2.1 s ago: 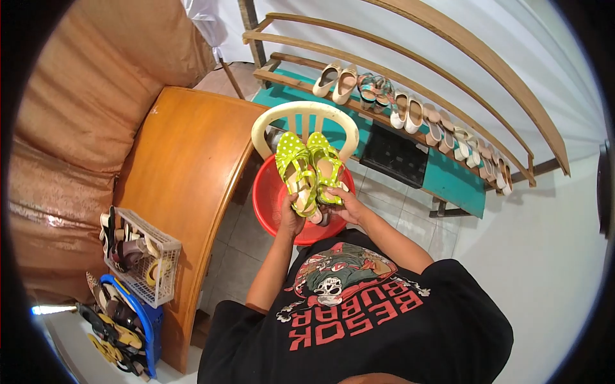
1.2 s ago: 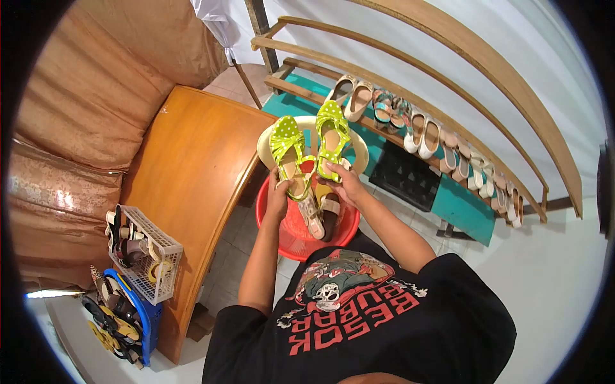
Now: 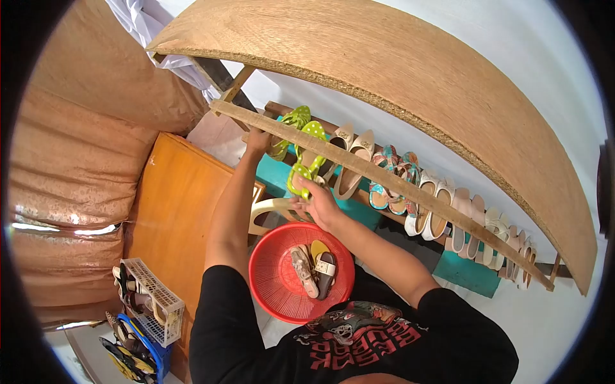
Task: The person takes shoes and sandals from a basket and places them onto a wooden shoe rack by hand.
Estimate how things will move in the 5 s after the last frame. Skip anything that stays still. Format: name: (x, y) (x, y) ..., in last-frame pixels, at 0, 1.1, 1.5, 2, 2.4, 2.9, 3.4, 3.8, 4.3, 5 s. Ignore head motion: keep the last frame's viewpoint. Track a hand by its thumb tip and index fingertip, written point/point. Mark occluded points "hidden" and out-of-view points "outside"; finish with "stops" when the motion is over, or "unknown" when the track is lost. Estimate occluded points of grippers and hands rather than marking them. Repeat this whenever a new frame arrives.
green polka-dot sandal: (307, 158) (314, 134) (311, 139) stops
left hand: (280, 127)/(274, 121) (280, 146)/(278, 132) (280, 151)/(267, 130) (269, 223)/(255, 202) (250, 294)/(234, 279) (247, 333)/(229, 321) (284, 339)/(264, 329) (305, 339)/(290, 330) (299, 321)/(289, 309) (299, 298)/(293, 291)
right hand: (304, 178)/(298, 177) (297, 151)/(300, 150) (299, 176)/(302, 172) outside unknown

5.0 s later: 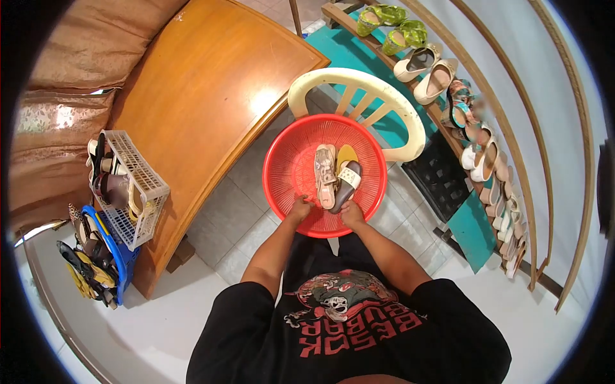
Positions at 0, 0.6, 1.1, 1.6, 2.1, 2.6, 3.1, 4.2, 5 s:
cream patterned sandal: (326, 176) (326, 172) (314, 173) (308, 190) (294, 179) (289, 161) (319, 187) (336, 187) (291, 184)
beige slide sandal: hidden (334, 157) (334, 157) (322, 192) (329, 197) (333, 161) (339, 179) hidden (301, 158)
left hand: (315, 204)/(307, 196) (334, 188)/(314, 176) (322, 187)/(319, 179) (310, 217)/(308, 197) (300, 200)/(293, 176) (285, 171)/(294, 167) (310, 205)/(321, 195) (341, 210)/(332, 194) (291, 204)/(291, 186)
right hand: (339, 212)/(342, 210) (356, 194)/(352, 195) (336, 184)/(335, 183) (327, 164)/(328, 161) (350, 162)/(349, 162) (348, 172)/(344, 168) (322, 213)/(323, 190) (347, 222)/(343, 191) (300, 225)/(308, 192)

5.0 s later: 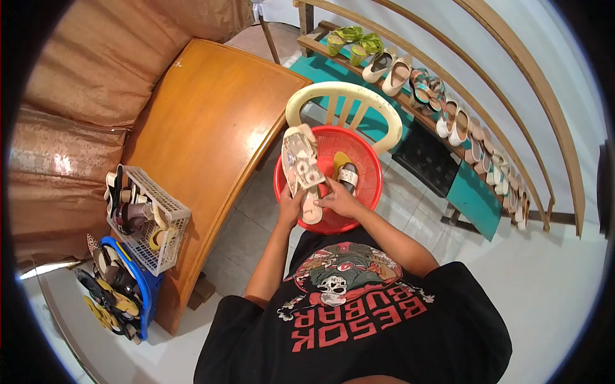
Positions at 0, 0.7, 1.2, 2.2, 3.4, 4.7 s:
cream patterned sandal: (303, 173) (311, 167) (291, 138) (259, 160) (306, 162) (318, 211)
beige slide sandal: (307, 144) (320, 138) (302, 92) (315, 28) (318, 34) (318, 34)
dark slide with white strap: (347, 180) (347, 180) (347, 180) (347, 180) (347, 180) (327, 189)
left hand: (306, 188)/(303, 176) (314, 183)/(309, 169) (290, 152)/(285, 138) (259, 172)/(258, 164) (302, 183)/(302, 172) (322, 228)/(318, 222)
right hand: (317, 204)/(318, 178) (333, 189)/(332, 169) (304, 138)/(307, 115) (309, 35)/(317, 30) (360, 187)/(359, 188) (334, 206)/(333, 203)

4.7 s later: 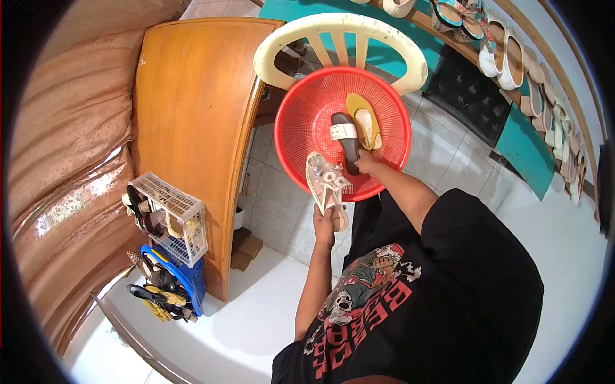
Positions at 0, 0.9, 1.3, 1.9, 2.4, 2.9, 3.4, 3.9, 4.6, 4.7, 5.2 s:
cream patterned sandal: (326, 187) (328, 160) (336, 159) stops
dark slide with white strap: (346, 141) (331, 129) stops
yellow slingback flat: (360, 113) (360, 113) (360, 113) (364, 123) (363, 167) (324, 140) (314, 133) (375, 158) (464, 176) (470, 170) (500, 146)
yellow slingback flat: (368, 132) (368, 132) (368, 132) (352, 140) (349, 180) (321, 179) (337, 166) (362, 187) (383, 121) (406, 124) (441, 159)
left hand: (332, 209)/(329, 198) (331, 173)/(326, 167) (342, 172)/(330, 163) (359, 177)/(347, 165) (372, 210)/(353, 180) (337, 195)/(339, 174) (311, 186)/(323, 171) (345, 198)/(366, 184) (387, 144)/(399, 143) (411, 151)/(421, 145) (463, 193)/(464, 175)
right hand: (356, 162)/(356, 156) (361, 142)/(362, 137) (358, 148)/(360, 143) (352, 138)/(356, 141) (356, 171)/(347, 177) (356, 201)/(342, 211) (389, 206)/(385, 201) (378, 222)/(359, 208) (459, 210)/(448, 189) (470, 204)/(457, 184) (513, 182)/(502, 169)

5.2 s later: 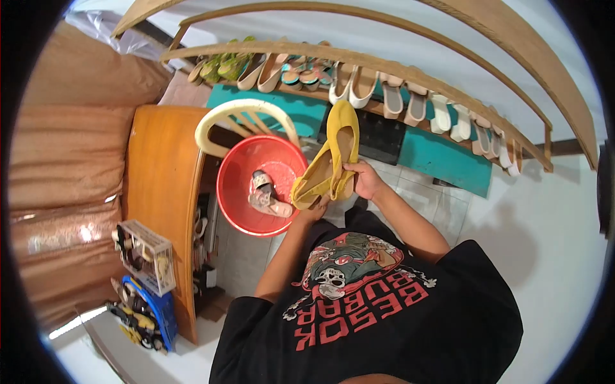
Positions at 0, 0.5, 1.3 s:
yellow slingback flat: (343, 147) (342, 150) (380, 193)
yellow slingback flat: (316, 179) (330, 185) (351, 188)
left hand: (329, 194)/(329, 182) (334, 208)/(335, 196) (349, 228)/(353, 217)
right hand: (347, 164)/(335, 159) (346, 172)/(338, 167) (370, 234)/(378, 209)

